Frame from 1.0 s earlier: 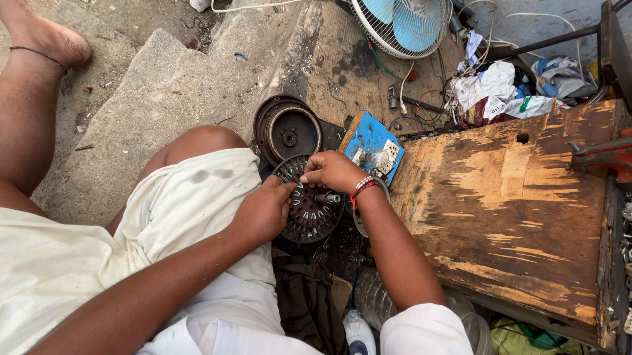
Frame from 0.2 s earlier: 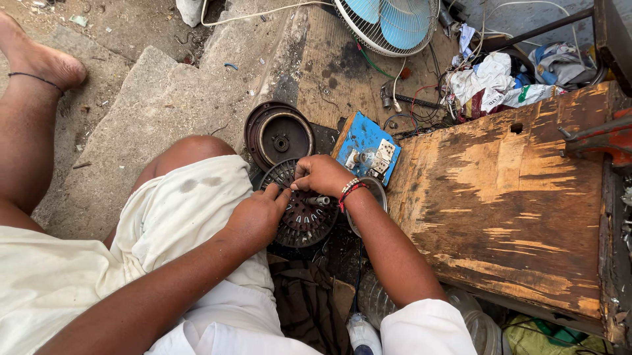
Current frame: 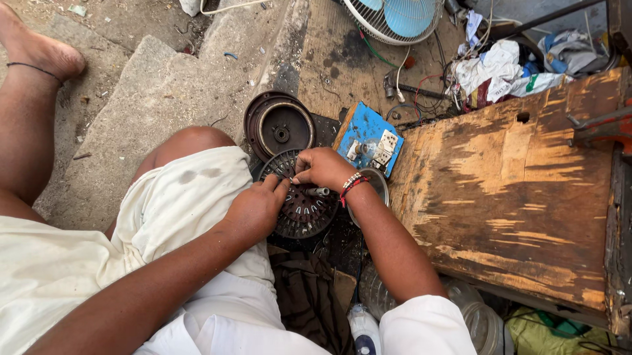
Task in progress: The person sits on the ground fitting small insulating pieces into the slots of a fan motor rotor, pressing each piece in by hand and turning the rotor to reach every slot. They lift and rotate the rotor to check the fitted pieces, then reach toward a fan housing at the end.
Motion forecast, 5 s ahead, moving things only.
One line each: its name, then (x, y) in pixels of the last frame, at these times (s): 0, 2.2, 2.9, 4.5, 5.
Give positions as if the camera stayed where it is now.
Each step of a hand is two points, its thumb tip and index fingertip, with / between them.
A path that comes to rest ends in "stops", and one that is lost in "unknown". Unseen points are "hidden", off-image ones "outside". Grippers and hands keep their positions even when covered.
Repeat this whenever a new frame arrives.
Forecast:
left hand: (270, 207)/(284, 181) (251, 157)/(255, 144) (222, 165)/(231, 169) (153, 179)/(151, 161) (160, 166)/(157, 158)
right hand: (296, 182)/(301, 174) (309, 112)/(305, 110) (232, 170)/(225, 164) unknown

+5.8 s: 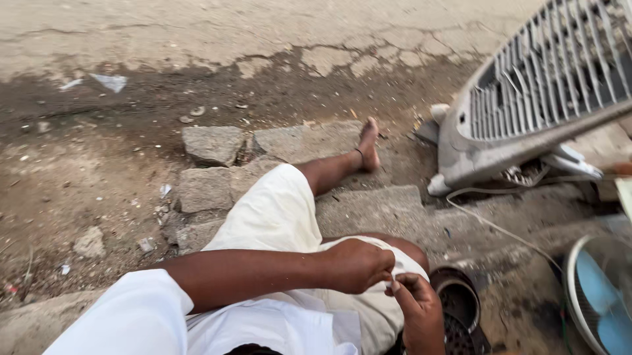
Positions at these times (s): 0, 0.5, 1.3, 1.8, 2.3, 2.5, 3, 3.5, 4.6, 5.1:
small white insulating piece: (391, 279) (412, 310) (398, 338) (393, 347) (385, 346) (385, 341) (382, 345) (387, 344) (392, 346) (394, 349)
left hand: (388, 281)/(381, 272) (409, 305)/(407, 308) (398, 335)/(396, 333) (392, 341)/(394, 344) (385, 336)/(385, 340) (385, 333)/(385, 335) (386, 338)/(385, 339) (390, 340)/(388, 339) (389, 350)/(394, 340) (393, 353)/(394, 342)
right hand: (395, 278)/(394, 277) (414, 320)/(415, 317) (398, 346)/(402, 344) (393, 351)/(398, 352) (387, 350)/(391, 350) (385, 351)/(390, 344) (385, 349)/(388, 348) (385, 347)/(391, 348) outside/(395, 347) outside/(394, 347)

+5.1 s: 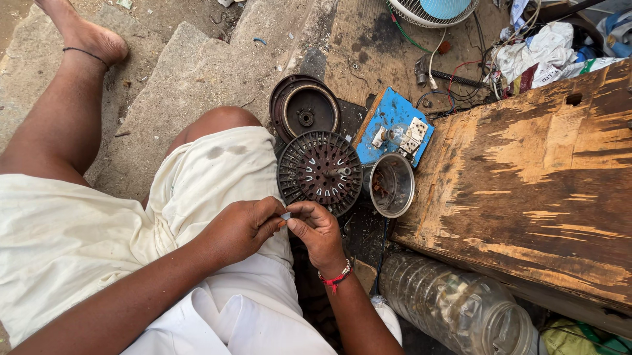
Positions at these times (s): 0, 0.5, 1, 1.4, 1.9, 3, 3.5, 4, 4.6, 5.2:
small white insulating piece: (286, 216) (293, 214) (332, 151) (335, 162) (340, 165) (343, 165) (342, 164) (337, 163) (334, 160) (329, 162)
left hand: (283, 226)/(278, 215) (290, 220)/(287, 215) (256, 201)/(255, 195) (155, 169)/(155, 167) (158, 173)/(159, 173) (153, 169)/(154, 171) (150, 170)/(152, 171) (142, 167)/(146, 169) (144, 170)/(147, 172) (145, 170)/(148, 175)
right hand: (291, 221)/(290, 209) (297, 218)/(296, 211) (333, 155)/(337, 148) (338, 163)/(341, 159) (344, 166)/(348, 164) (346, 164)/(352, 161) (344, 164)/(351, 160) (338, 161)/(347, 159) (337, 159)/(343, 158) (332, 160)/(341, 158)

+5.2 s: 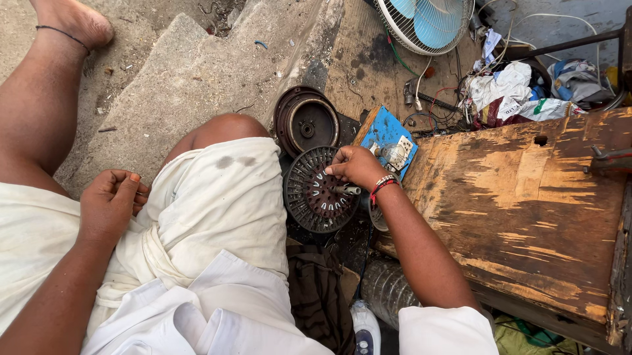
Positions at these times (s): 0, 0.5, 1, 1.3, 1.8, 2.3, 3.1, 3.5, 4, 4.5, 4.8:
left hand: (138, 172)/(140, 176) (140, 172)/(142, 175) (141, 174)/(144, 176) (141, 175)/(142, 178) (141, 173)/(142, 176) (142, 173)/(143, 177) (119, 164)/(126, 172) (118, 163)/(126, 174) (116, 168)/(124, 179) (120, 168)/(126, 178) (124, 165)/(128, 176)
right hand: (328, 171)/(336, 170) (329, 176)/(327, 165) (324, 175)/(326, 169) (324, 175)/(327, 170) (331, 178)/(326, 165) (339, 185)/(322, 174) (353, 142)/(351, 137) (334, 151)/(335, 145) (333, 147)/(335, 145) (337, 138)/(332, 133) (336, 139)/(336, 133)

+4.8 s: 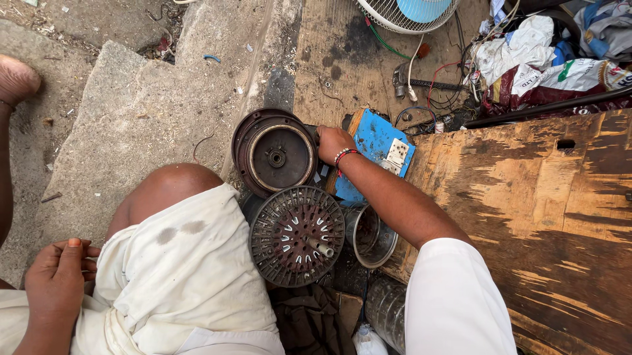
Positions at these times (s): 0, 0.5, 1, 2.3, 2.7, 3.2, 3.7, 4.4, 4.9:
small white insulating piece: hidden hidden (265, 207) (260, 275) (265, 278) (265, 285) (263, 285) (267, 281) (261, 285)
left hand: (76, 235)/(87, 242) (74, 234)/(77, 236) (226, 227)/(236, 214) (254, 276)/(254, 274) (260, 283)/(257, 282) (262, 290)/(257, 290) (256, 287)/(257, 284) (258, 288)/(261, 283) (252, 283)/(252, 279)
right hand: (322, 146)/(321, 140) (320, 137)/(322, 134) (279, 205)/(279, 200) (269, 280)/(265, 277) (272, 277)/(271, 272) (269, 280)/(268, 278) (269, 280)/(268, 275) (273, 275)/(275, 270) (266, 282)/(267, 276)

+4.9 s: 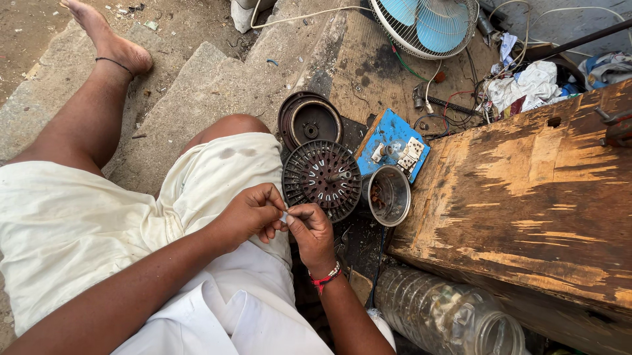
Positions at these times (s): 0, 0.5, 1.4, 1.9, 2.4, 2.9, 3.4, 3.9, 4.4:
small white insulating piece: (285, 218) (287, 218) (289, 217) (302, 214) (368, 170) (351, 154) (327, 159) (324, 168) (330, 171)
left hand: (278, 213)/(279, 210) (278, 219)/(281, 213) (284, 223)/(284, 216) (297, 221)/(295, 213) (312, 173)/(309, 150) (311, 183)/(306, 171) (304, 188)/(298, 177) (299, 183)/(299, 173) (298, 186)/(298, 177)
right hand: (290, 218)/(291, 213) (288, 225)/(289, 212) (293, 223)/(293, 214) (305, 219)/(305, 214) (367, 175)/(371, 172) (352, 159)/(356, 157) (329, 162)/(330, 155) (326, 171)/(327, 166) (332, 171)/(336, 167)

